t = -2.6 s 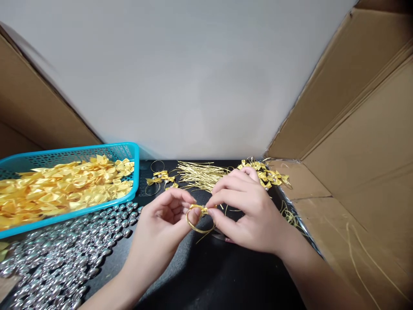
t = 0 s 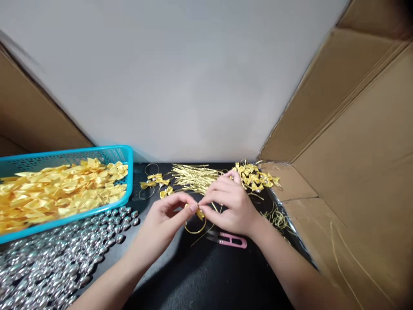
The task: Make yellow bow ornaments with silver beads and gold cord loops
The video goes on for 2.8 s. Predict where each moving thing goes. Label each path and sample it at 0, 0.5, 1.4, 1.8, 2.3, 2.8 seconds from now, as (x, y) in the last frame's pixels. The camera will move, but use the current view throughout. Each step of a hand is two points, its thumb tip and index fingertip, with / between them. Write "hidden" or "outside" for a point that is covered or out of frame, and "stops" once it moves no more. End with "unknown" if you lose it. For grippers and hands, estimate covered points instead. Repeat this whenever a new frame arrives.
yellow ribbon bow with gold cord loop: (199, 213) (195, 213) (197, 208) (198, 208) (200, 205) (198, 202)
left hand: (199, 206)/(197, 212) (203, 214)/(203, 216) (199, 208)/(197, 213) (200, 208)/(199, 212) (200, 208)/(198, 208) (194, 202)/(192, 205)
right hand: (203, 202)/(205, 210) (204, 206)/(204, 214) (202, 207)/(204, 214) (201, 206)/(196, 206) (210, 198)/(205, 201) (198, 208)/(195, 197)

